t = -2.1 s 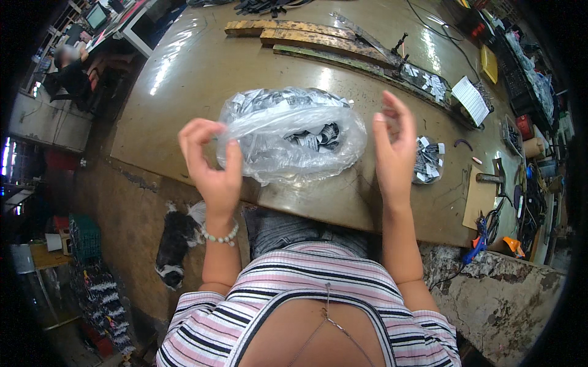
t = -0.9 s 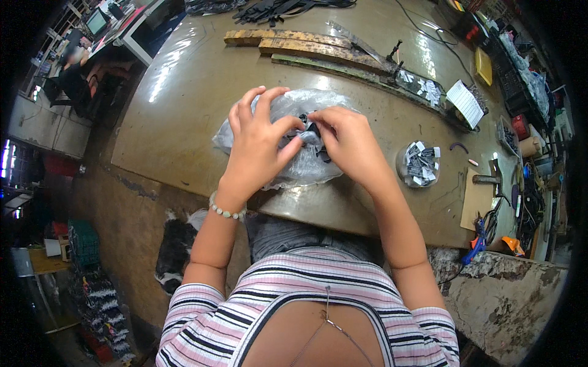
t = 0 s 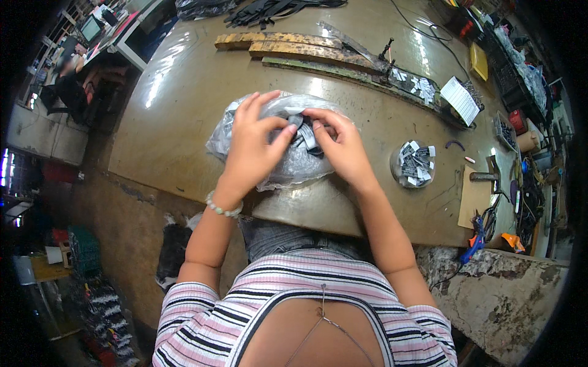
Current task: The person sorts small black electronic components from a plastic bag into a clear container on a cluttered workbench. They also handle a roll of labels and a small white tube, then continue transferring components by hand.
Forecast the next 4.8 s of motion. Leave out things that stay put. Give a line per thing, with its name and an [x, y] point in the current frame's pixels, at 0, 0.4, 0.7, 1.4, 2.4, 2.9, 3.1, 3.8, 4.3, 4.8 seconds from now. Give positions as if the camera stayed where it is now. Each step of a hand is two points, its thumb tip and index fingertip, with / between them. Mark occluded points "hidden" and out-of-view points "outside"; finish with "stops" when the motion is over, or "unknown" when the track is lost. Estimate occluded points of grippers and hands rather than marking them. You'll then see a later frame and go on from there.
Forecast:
clear plastic bag of labels: [292, 151] [282, 156] [284, 158] [290, 158] [261, 130] [241, 124] [198, 113] [174, 120] stops
long printed label ribbon: [303, 131] [285, 127] [291, 128] [291, 113] [363, 91] [338, 20] [256, 8] [342, 101] [374, 110] [365, 139]
left hand: [290, 133]/[284, 129] [287, 141]/[282, 132] [289, 142]/[283, 132] [300, 119]/[288, 86] [253, 118]/[259, 81] [246, 86]/[240, 83] [196, 75]/[191, 73] outside/[443, 24] [411, 43]/[412, 71] [440, 102]/[429, 95]
right hand: [313, 124]/[306, 113] [291, 134]/[291, 130] [301, 130]/[301, 127] [311, 99]/[304, 102] unknown

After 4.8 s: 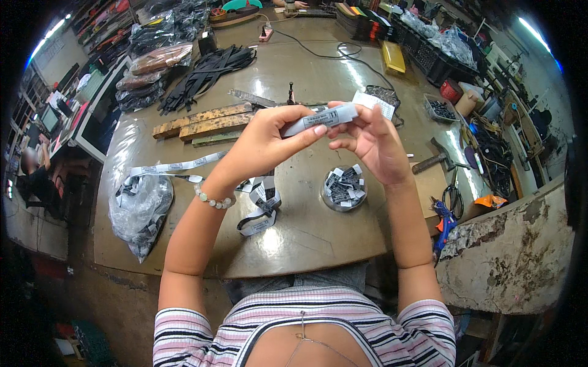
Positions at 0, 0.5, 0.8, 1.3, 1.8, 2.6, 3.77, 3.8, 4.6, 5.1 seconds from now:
long printed label ribbon: [266, 193] [264, 194] [258, 202] [250, 190] [240, 117] [198, 136] [196, 138] [196, 138] [191, 137] [191, 142]
left hand: [321, 133]/[314, 129] [302, 135]/[303, 132] [293, 144]/[295, 139] [276, 128]/[276, 126] [223, 91]/[219, 85] [289, 99]/[288, 104] [288, 105]/[287, 109] [288, 105]/[287, 110] [283, 88]/[280, 95] [279, 106]/[280, 109]
right hand: [364, 109]/[335, 108] [351, 122]/[339, 113] [343, 141]/[337, 126] [340, 122]/[332, 116] [293, 91]/[292, 95] [299, 95]/[300, 102] [298, 104]/[299, 108] [298, 105]/[299, 109] [311, 84]/[312, 89] [322, 101]/[319, 105]

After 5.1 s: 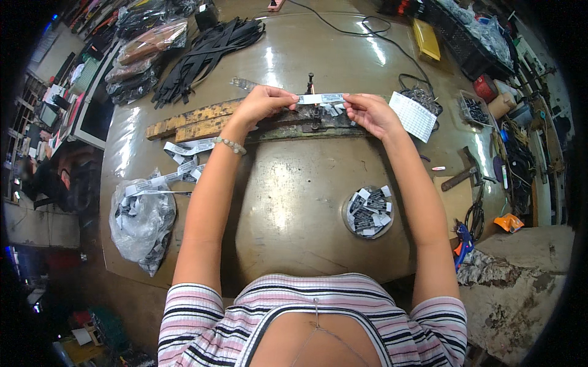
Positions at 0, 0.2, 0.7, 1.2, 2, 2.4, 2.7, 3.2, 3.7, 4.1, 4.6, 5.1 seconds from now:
long printed label ribbon: [188, 150] [188, 149] [192, 150] [194, 151] [195, 154] [193, 154] [194, 154] [196, 154] [196, 155] [199, 156] [256, 158] [256, 156]
bunch of cut labels: hidden hidden [339, 88] [337, 96] [358, 92] [354, 96] [350, 100] [340, 95] [336, 97] [341, 92] [359, 95] [356, 95]
left hand: [295, 100]/[296, 102] [296, 103]/[296, 104] [301, 96]/[302, 98] [297, 101]/[298, 103] [290, 95]/[291, 95] [290, 99]/[292, 100] [290, 97]/[292, 98] [298, 97]/[299, 98] [298, 102]/[297, 103] [308, 88]/[307, 88] [292, 97]/[292, 100] [291, 100]/[292, 102]
right hand: [348, 96]/[344, 99] [343, 102]/[343, 106] [325, 89]/[326, 94] [322, 101]/[326, 105] [343, 92]/[342, 94] [341, 98]/[340, 101] [349, 91]/[348, 95] [321, 91]/[322, 96] [319, 99]/[322, 104] [322, 86]/[328, 95] [342, 93]/[346, 99] [340, 93]/[342, 100]

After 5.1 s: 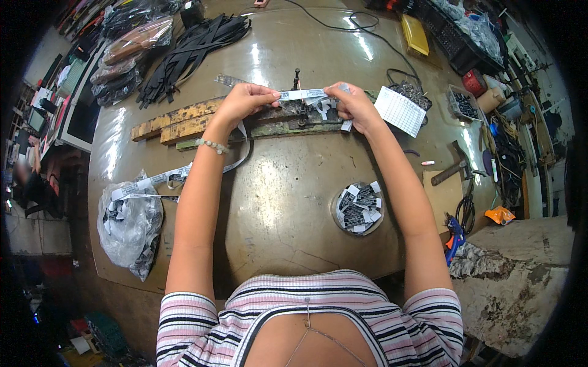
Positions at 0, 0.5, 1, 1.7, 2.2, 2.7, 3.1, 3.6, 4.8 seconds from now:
long printed label ribbon: [243, 154] [244, 153] [248, 154] [239, 156] [237, 130] [238, 131] stops
bunch of cut labels: [344, 90] [342, 96] [323, 92] [327, 83] [345, 90] [342, 95] [331, 83] [321, 90] [347, 88]
left hand: [277, 96]/[279, 98] [278, 95]/[279, 96] [283, 95]/[284, 96] [287, 86]/[287, 89] [275, 95]/[276, 99] [278, 99]/[279, 101] [284, 93]/[286, 95] [285, 99]/[284, 100] [281, 95]/[279, 103]
right hand: [327, 88]/[330, 95] [337, 78]/[344, 84] [305, 89]/[307, 95] [305, 85]/[310, 91] [327, 87]/[329, 96] [325, 95]/[328, 101] [317, 83]/[322, 90] [304, 96]/[308, 100] [327, 90]/[335, 94]

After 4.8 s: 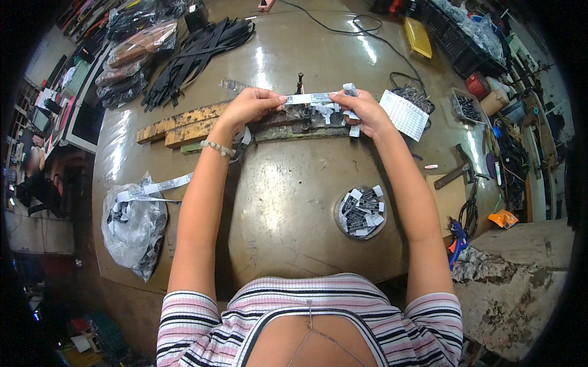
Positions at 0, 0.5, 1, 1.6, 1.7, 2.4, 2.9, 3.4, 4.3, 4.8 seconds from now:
bunch of cut labels: [350, 93] [351, 95] [329, 90] [337, 92] [345, 88] [351, 89] [351, 93] [333, 85] [340, 89] [355, 84]
right hand: [331, 95]/[338, 98] [342, 89]/[344, 94] [312, 94]/[315, 99] [319, 99]/[322, 101] [324, 94]/[326, 96] [331, 93]/[336, 97] [335, 98]/[340, 102] [315, 90]/[319, 98] [320, 99]/[323, 100] [330, 90]/[335, 95]

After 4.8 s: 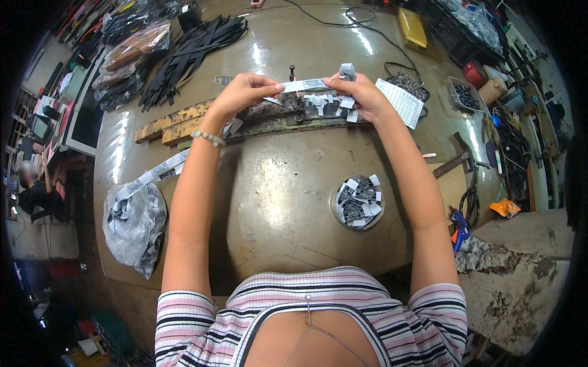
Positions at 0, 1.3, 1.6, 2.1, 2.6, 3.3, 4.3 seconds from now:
long printed label ribbon: [233, 127] [187, 152] [187, 152] [187, 146] [180, 156] stops
bunch of cut labels: [347, 73] [322, 77] [320, 82] [331, 66] [346, 74] [340, 79] [321, 72]
left hand: [283, 88]/[281, 92] [284, 90]/[284, 95] [284, 94]/[284, 97] [297, 80]/[295, 86] [277, 91]/[275, 95] [281, 86]/[281, 92] [290, 82]/[287, 90]
right hand: [322, 81]/[328, 86] [301, 85]/[304, 91] [302, 92]/[306, 96] [306, 76]/[312, 81] [323, 82]/[329, 88] [324, 71]/[324, 78] [300, 83]/[308, 91]

